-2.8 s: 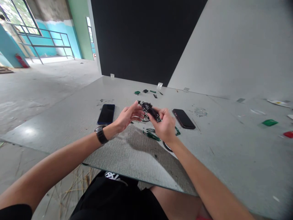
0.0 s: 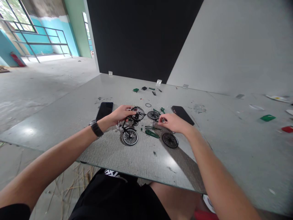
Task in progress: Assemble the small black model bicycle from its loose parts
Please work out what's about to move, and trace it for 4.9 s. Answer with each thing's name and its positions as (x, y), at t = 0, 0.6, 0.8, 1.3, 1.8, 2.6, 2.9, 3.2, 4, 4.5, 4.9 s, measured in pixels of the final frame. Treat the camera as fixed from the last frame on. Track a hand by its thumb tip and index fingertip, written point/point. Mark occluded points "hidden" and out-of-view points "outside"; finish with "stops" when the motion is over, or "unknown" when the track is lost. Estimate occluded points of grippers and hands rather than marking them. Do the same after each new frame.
right hand: (158, 123)/(161, 124) (154, 109)/(150, 109) (155, 109)/(151, 108) (155, 109)/(150, 108) (154, 105)/(153, 109) (154, 108)/(150, 108) stops

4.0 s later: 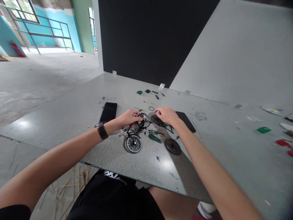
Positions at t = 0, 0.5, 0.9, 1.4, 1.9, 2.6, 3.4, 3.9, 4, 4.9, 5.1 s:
black model bicycle: (137, 131) (137, 131) (138, 131) (138, 131) (137, 131) (137, 118) (143, 110) (143, 109) stops
small screwdriver: hidden hidden hidden hidden hidden (166, 112) (160, 115) (160, 115) (160, 115) (152, 109) (153, 110)
left hand: (144, 119)/(144, 120) (144, 119)/(144, 120) (144, 119)/(144, 120) (144, 119)/(144, 120) (144, 120)/(144, 120) (143, 108)/(142, 108) (146, 108)/(147, 99) (146, 108)/(148, 100) stops
right hand: (158, 113)/(154, 113) (157, 113)/(153, 112) (157, 113)/(153, 113) (157, 113)/(154, 113) (157, 113)/(154, 114) (160, 110)/(157, 109) (156, 112)/(151, 108) (156, 112)/(151, 108) (156, 112)/(151, 109) (155, 111)/(154, 112) (156, 110)/(153, 113)

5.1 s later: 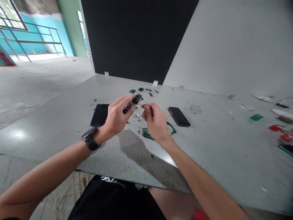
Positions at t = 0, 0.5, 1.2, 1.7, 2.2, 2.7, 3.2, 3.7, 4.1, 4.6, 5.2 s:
black model bicycle: (132, 105) (132, 105) (133, 105) (133, 107) (133, 106) (131, 106) (133, 107) (134, 108) (134, 109) (133, 104) (134, 116)
small screwdriver: (142, 106) (142, 106) (142, 107) (142, 108) (141, 110) (140, 107) (142, 108) (143, 109) (144, 110) (153, 109) (153, 110)
left hand: (134, 105)/(137, 94) (134, 106)/(137, 94) (135, 107)/(139, 95) (135, 108)/(139, 97) (134, 107)/(138, 98) (133, 106)/(136, 97) (135, 109)/(139, 99) (136, 110)/(139, 99) (136, 111)/(140, 100) (134, 104)/(135, 94) (134, 103)/(133, 95)
right hand: (145, 106)/(143, 109) (145, 106)/(142, 110) (142, 109)/(144, 111) (142, 109)/(143, 111) (142, 110)/(142, 114) (144, 113)/(140, 113) (143, 107)/(143, 113) (143, 109)/(146, 114) (144, 110)/(148, 115) (145, 106)/(146, 110) (147, 108)/(145, 102)

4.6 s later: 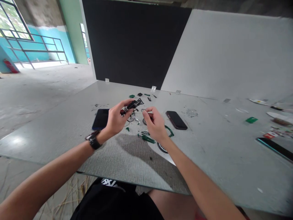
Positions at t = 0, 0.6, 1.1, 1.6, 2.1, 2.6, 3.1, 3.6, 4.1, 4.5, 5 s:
black model bicycle: (131, 109) (133, 120) (132, 121) (132, 121) (133, 125) (133, 130) (133, 129) (132, 126) (133, 136) (132, 131) (130, 122)
left hand: (132, 109)/(133, 100) (133, 108)/(132, 101) (132, 109)/(130, 103) (131, 108)/(129, 103) (135, 112)/(134, 106) (138, 117)/(139, 110) (137, 115)/(137, 109) (134, 113)/(134, 107) (139, 123)/(142, 115) (138, 119)/(140, 111) (131, 109)/(131, 105)
right hand: (143, 111)/(144, 114) (145, 112)/(143, 107) (144, 113)/(142, 110) (144, 113)/(142, 109) (145, 112)/(145, 112) (146, 111)/(146, 112) (146, 111)/(145, 111) (145, 112)/(144, 113) (143, 113)/(142, 115) (146, 111)/(142, 111) (143, 113)/(140, 109)

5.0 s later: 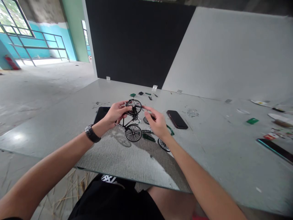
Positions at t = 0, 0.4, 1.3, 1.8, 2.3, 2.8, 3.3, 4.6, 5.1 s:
black model bicycle: (131, 120) (132, 111) (134, 96) (125, 93) (126, 94) stops
small screwdriver: (152, 116) (145, 121) hidden hidden hidden hidden hidden hidden hidden
left hand: (133, 107)/(133, 104) (133, 99)/(132, 98) (138, 92)/(136, 92) (130, 93)/(133, 89) unknown
right hand: (145, 111)/(142, 108) (137, 118)/(142, 127) (149, 109)/(144, 113) (148, 111)/(143, 116) (148, 111)/(143, 117) (148, 111)/(143, 116) (150, 109)/(146, 116) (152, 118)/(152, 117) (148, 121)/(151, 117)

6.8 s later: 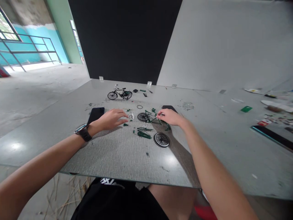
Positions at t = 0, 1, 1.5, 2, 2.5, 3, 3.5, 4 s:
green model bicycle frame piece: (161, 121) (137, 119) (129, 115) (124, 110) (123, 111) (124, 113) (125, 113) (126, 115)
left hand: (128, 121)/(129, 119) (130, 121)/(136, 115) (128, 114)/(131, 114) (124, 108)/(125, 107) (123, 108)/(125, 108) (125, 110)/(127, 110) (126, 111)/(128, 111) (127, 113)/(129, 113)
right hand: (156, 117)/(157, 118) (137, 113)/(140, 118) (141, 111)/(141, 115) (141, 117)/(141, 118) (145, 124)/(143, 125) (144, 126)/(146, 126) (144, 120)/(143, 120) (140, 114)/(142, 114)

